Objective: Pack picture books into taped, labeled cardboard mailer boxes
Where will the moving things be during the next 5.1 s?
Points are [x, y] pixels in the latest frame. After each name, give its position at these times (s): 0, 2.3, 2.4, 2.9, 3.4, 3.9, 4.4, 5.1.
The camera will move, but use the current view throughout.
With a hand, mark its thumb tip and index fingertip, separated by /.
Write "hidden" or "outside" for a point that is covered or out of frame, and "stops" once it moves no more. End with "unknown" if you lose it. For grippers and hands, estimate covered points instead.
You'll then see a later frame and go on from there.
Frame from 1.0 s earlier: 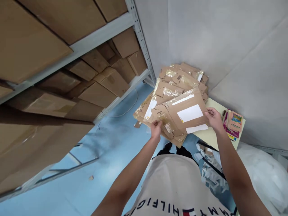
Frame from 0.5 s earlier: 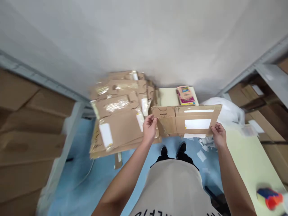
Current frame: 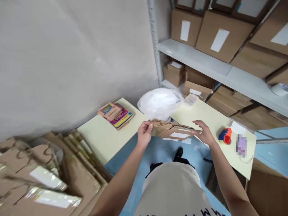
small brown cardboard box with white labels: [175, 130] [210, 116] [211, 115] [211, 117] [209, 116] [204, 121] [209, 120] [209, 120]
left hand: [154, 123]/[150, 125] [198, 113]/[196, 101] [198, 111]/[197, 101] [205, 111]/[203, 108] [199, 119]/[204, 110] [194, 123]/[198, 115] [198, 119]/[198, 111] [202, 122]/[206, 113]
right hand: [192, 129]/[192, 122] [227, 120]/[226, 122] [227, 121]/[227, 123] [218, 122]/[220, 123] [215, 130]/[221, 121] [209, 133]/[214, 126] [217, 126]/[222, 125] [217, 127]/[215, 124]

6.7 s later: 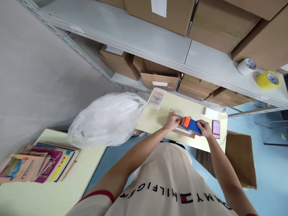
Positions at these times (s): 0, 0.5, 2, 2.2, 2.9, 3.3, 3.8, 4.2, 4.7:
orange and blue tape dispenser: [191, 125] [192, 127] [192, 127] [190, 126] [190, 127] [190, 129] [198, 132] [197, 133] [203, 127]
left hand: [182, 119]/[181, 122] [164, 120]/[163, 123] [164, 116]/[162, 121] [165, 117]/[164, 122] [172, 121]/[167, 113] [175, 134]/[179, 116] [185, 140]/[188, 123] [188, 139]/[190, 130] [190, 138]/[192, 124]
right hand: [197, 122]/[195, 124] [197, 125]/[196, 126] [197, 125]/[195, 126] [195, 125]/[194, 126] [195, 125]/[193, 125] [197, 127]/[195, 126] [202, 129]/[199, 128] [202, 131]/[202, 132] [206, 130]/[207, 127]

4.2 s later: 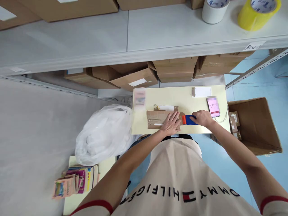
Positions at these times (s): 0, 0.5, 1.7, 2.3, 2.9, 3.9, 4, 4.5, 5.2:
small brown cardboard box with white labels: [163, 118] [162, 119] [164, 119] [164, 116] [166, 116] [167, 113] [167, 111] [168, 111] [164, 110]
orange and blue tape dispenser: [189, 119] [196, 110] [199, 115] stops
left hand: [180, 129]/[181, 119] [180, 129]/[178, 113] [151, 107]/[156, 106] [150, 123]/[154, 116] [148, 115]/[147, 108] [163, 124]/[151, 110] [162, 122]/[150, 109] [162, 123]/[149, 110] [138, 108]/[137, 105]
right hand: [191, 117]/[194, 117] [199, 113]/[200, 109] unknown

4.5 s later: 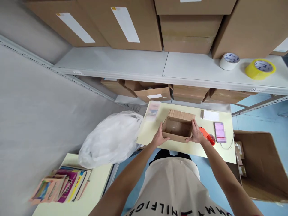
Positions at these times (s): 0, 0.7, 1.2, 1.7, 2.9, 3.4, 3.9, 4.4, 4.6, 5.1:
pink item wrapped in white foam: [153, 110] [152, 109] [155, 108] hidden [172, 123] [172, 123] [172, 123] [172, 123] [172, 123] hidden
left hand: [170, 137]/[161, 122] [151, 119]/[150, 116] [152, 116]/[151, 113] unknown
right hand: [185, 139]/[193, 118] [187, 137]/[190, 117] [185, 137]/[189, 117] [182, 136]/[187, 118] [190, 130]/[198, 118] [188, 139]/[186, 125] [188, 127]/[194, 118] [192, 125]/[192, 117] [191, 124]/[191, 119] [184, 133]/[187, 120]

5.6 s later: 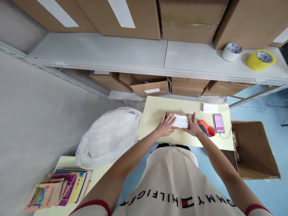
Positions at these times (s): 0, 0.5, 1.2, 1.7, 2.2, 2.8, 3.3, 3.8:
small brown cardboard box with white labels: [179, 121] [180, 121] [176, 126] [171, 126] [166, 125] stops
orange and blue tape dispenser: [207, 128] [205, 126] [188, 122] [187, 123] [192, 124] [190, 124] [186, 124] [186, 125]
left hand: [173, 129]/[176, 118] [175, 129]/[179, 119] [175, 133]/[177, 122] [179, 118]/[180, 119] [159, 121]/[159, 123] [157, 122]/[155, 125] [155, 128]/[156, 130] [156, 125]/[154, 123]
right hand: [181, 129]/[187, 114] [200, 128]/[204, 126] [191, 116]/[198, 122] [191, 117]/[198, 123] [196, 120]/[202, 125] [193, 120]/[197, 126] [189, 120]/[194, 125] [189, 121]/[194, 125]

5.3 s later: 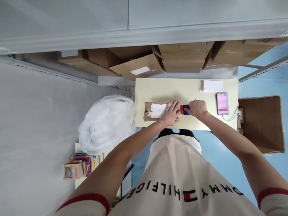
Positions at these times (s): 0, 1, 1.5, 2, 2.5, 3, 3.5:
small brown cardboard box with white labels: [161, 112] [162, 113] [163, 114] [163, 109] [163, 108] [166, 110] [166, 110]
orange and blue tape dispenser: [185, 110] [205, 112] [205, 112] [205, 112] [204, 112] [202, 121] [201, 123]
right hand: [185, 108]/[191, 108] [190, 118]/[197, 107] [177, 106]/[181, 103] [180, 106]/[181, 104] [199, 116]/[204, 114] [202, 127]/[198, 127] [203, 127]/[195, 129]

